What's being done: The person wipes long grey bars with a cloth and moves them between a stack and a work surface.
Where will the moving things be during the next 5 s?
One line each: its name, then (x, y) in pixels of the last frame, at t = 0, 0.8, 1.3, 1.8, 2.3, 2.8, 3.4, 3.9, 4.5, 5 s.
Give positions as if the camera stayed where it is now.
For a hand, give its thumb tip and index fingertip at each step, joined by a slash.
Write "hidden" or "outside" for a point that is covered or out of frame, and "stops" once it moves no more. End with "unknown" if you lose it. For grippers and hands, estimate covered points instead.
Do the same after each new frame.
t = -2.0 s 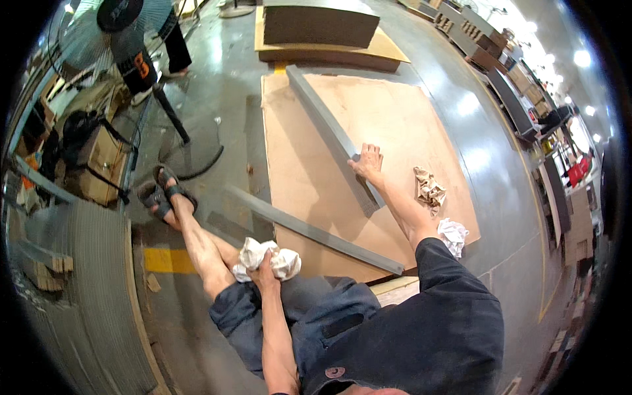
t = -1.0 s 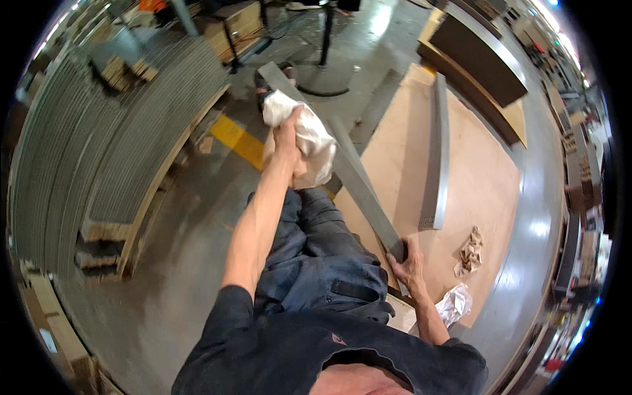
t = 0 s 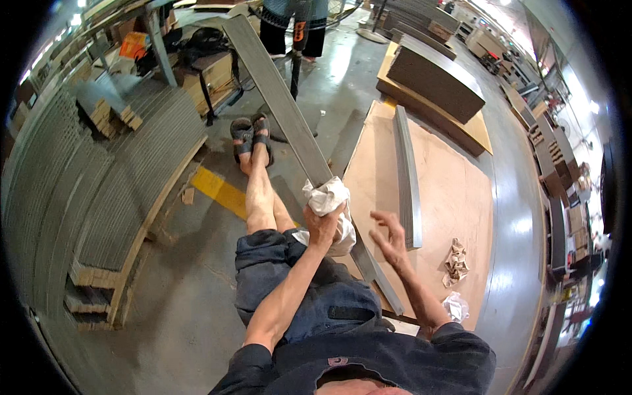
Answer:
white cloth: (330, 209) (344, 237) (330, 232) (303, 211) (268, 214) (274, 222) stops
long grey bar: (296, 128) (362, 92) (457, 118) (334, 249) (346, 227) (347, 225) (347, 223) (352, 233) stops
left hand: (346, 201)/(330, 189) (368, 240)/(362, 233) (339, 227)/(328, 222) (311, 195)/(297, 190) (257, 195)/(252, 193) (273, 205)/(266, 199) (272, 206)/(266, 199) (269, 207)/(263, 200) (269, 209)/(262, 199) (265, 203)/(266, 196)
right hand: (369, 233)/(373, 214) (334, 156)/(364, 110) (471, 113)/(434, 62) (363, 256)/(357, 272) (374, 264)/(380, 249) (355, 247)/(364, 236) (354, 252)/(362, 243) (368, 232)/(378, 220) (404, 213)/(414, 211) (404, 224)/(409, 224)

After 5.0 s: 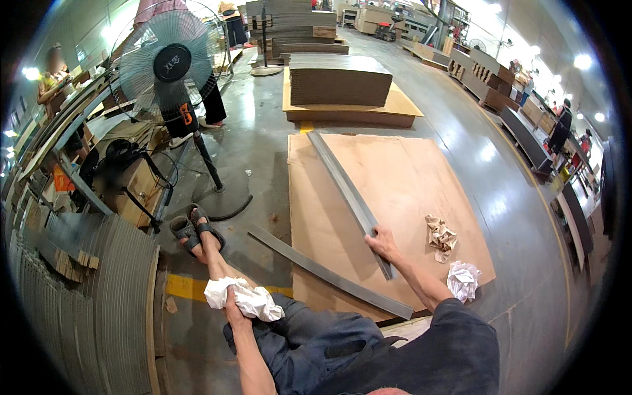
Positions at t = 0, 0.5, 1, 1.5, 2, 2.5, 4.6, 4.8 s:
white cloth: (245, 298) (192, 274) (202, 273) (284, 278) (308, 291) (306, 286) (285, 297) (284, 299)
long grey bar: (351, 197) (253, 295) (225, 278) (206, 216) (285, 143) (343, 192) (324, 273) (324, 273)
left hand: (230, 288)/(230, 280) (161, 267)/(171, 258) (205, 262)/(203, 253) (297, 261)/(286, 260) (335, 276)/(330, 274) (330, 280)/(322, 276) (289, 283)/(278, 281) (287, 287)/(276, 284)
right hand: (366, 238)/(372, 234) (349, 321)/(340, 303) (333, 310)/(322, 291) (311, 264)/(306, 240) (270, 218)/(271, 199) (327, 174)/(323, 147) (352, 254)/(352, 238) (365, 230)/(373, 214)

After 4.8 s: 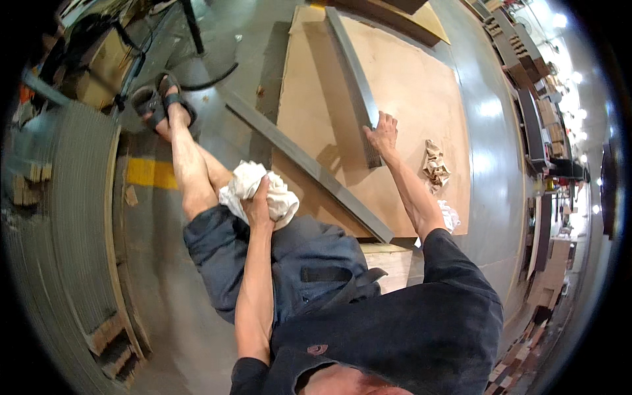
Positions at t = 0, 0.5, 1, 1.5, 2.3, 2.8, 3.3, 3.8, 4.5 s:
white cloth: (260, 194) (257, 191) (260, 180) (101, 184) (249, 145) (171, 179) (209, 152) (169, 186) (204, 197)
long grey bar: (357, 77) (366, 79) (220, 163) (216, 218) (359, 7) (411, 91) (257, 185) (318, 194) (305, 159)
left hand: (266, 179)/(252, 173) (261, 175)/(259, 170) (260, 165)/(242, 167) (85, 166)/(88, 162) (300, 121)/(276, 101) (185, 165)/(176, 156) (217, 147)/(198, 131) (146, 177)/(146, 176) (193, 181)/(186, 176)
right hand: (365, 130)/(378, 115) (370, 139)/(382, 134) (334, 213)/(335, 192) (372, 235)/(367, 211) (343, 132)/(340, 67) (512, 81)/(495, 44) (300, 174)/(289, 173) (343, 201)/(342, 197) (306, 167)/(316, 152)

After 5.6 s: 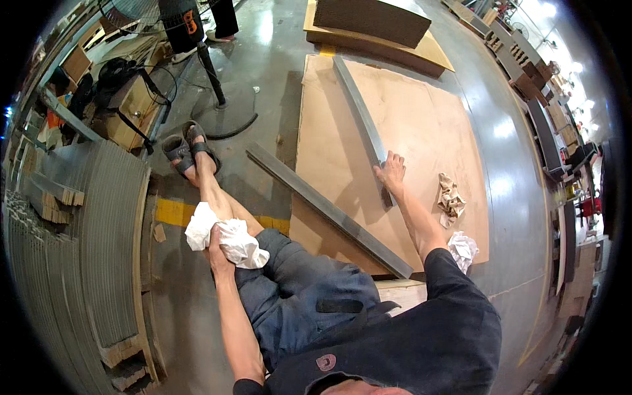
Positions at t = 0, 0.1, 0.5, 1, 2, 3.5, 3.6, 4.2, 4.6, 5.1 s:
white cloth: (229, 238) (226, 237) (227, 237) (228, 229) (120, 268) (127, 289) (127, 288) (211, 227) (193, 193) (175, 229)
long grey bar: (365, 120) (362, 121) (369, 123) (334, 133) (206, 294) (214, 273) (214, 271) (133, 193) (250, 58) (383, 133)
left hand: (215, 229)/(211, 222) (217, 229)/(208, 221) (219, 227)/(208, 221) (214, 220)/(214, 212) (99, 303)/(95, 282) (107, 283)/(103, 280) (110, 281)/(105, 278) (224, 224)/(206, 213) (222, 201)/(206, 183) (189, 237)/(180, 215)
right hand: (375, 169)/(387, 155) (374, 171)/(385, 159) (385, 172)/(390, 166) (377, 211)/(381, 197) (359, 276)/(340, 264) (338, 261)/(309, 246) (336, 261)/(305, 245) (303, 240)/(290, 215) (279, 238)/(290, 140) (390, 152)/(374, 134)

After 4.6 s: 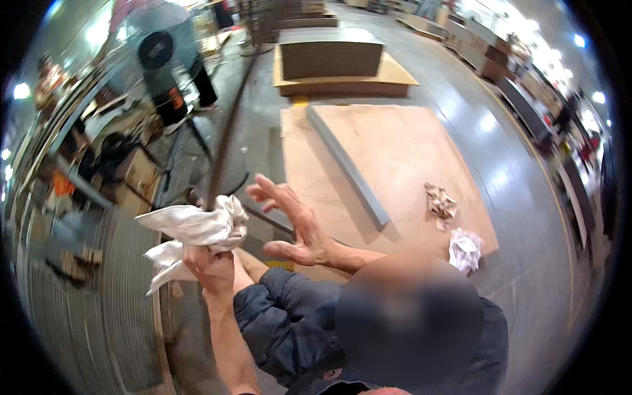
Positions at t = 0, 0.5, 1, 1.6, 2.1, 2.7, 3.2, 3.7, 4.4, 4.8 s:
white cloth: (200, 231) (189, 269) (163, 285) (199, 234) (244, 244) (256, 276) (254, 278) (253, 279) (257, 271) (238, 251)
long grey bar: (230, 123) (355, 161) (384, 118) (248, 265) (249, 244) (303, 237) (314, 242) stops
long grey bar: (349, 163) (349, 163) (349, 163) (349, 163) (349, 163) (349, 163) (349, 163) (339, 157) (352, 160) (283, 218)
left hand: (224, 236)/(210, 222) (202, 276)/(193, 257) (149, 279)/(142, 272) (203, 222)/(192, 211) (242, 241)/(233, 233) (234, 265)/(227, 264) (234, 266)/(228, 264) (227, 269)/(227, 261) (237, 264)/(236, 258) (209, 248)/(216, 240)
right hand: (264, 248)/(262, 177) (348, 173)/(335, 162) (408, 78)/(374, 80) (259, 247)/(266, 267) (301, 259)/(298, 261) (355, 256)/(349, 239) (357, 261)/(357, 246) (363, 209)/(365, 194) (379, 199)/(384, 196) (366, 266)/(362, 248)

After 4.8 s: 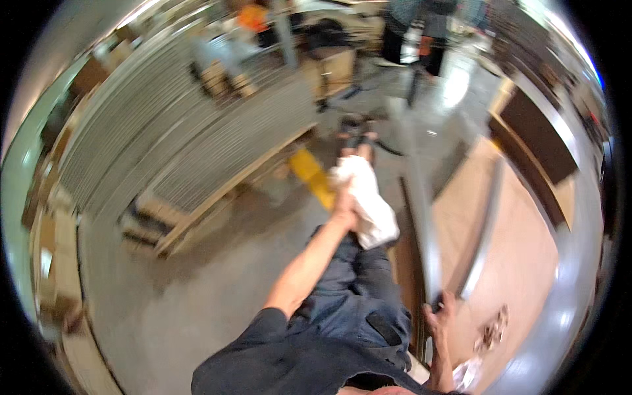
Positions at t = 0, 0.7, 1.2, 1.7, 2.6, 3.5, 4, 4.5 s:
white cloth: (365, 199) (287, 162) (364, 202) (392, 178) (379, 158) (344, 221) stops
long grey bar: (421, 212) (343, 213) (343, 140) (557, 182) (506, 233) (429, 252) (423, 246) (422, 248)
left hand: (349, 175)/(356, 175) (287, 146)/(296, 141) (380, 200)/(371, 179) (429, 213)/(427, 185) (387, 179)/(369, 147) (339, 197)/(338, 196) (342, 200)/(337, 196) (342, 204)/(340, 201)
right hand: (426, 307)/(438, 292) (392, 305)/(402, 278) (396, 274)/(415, 247) (460, 241)/(477, 198) (527, 208)/(521, 193) (428, 268)/(437, 264) (418, 259)/(431, 256) (418, 260)/(429, 255)

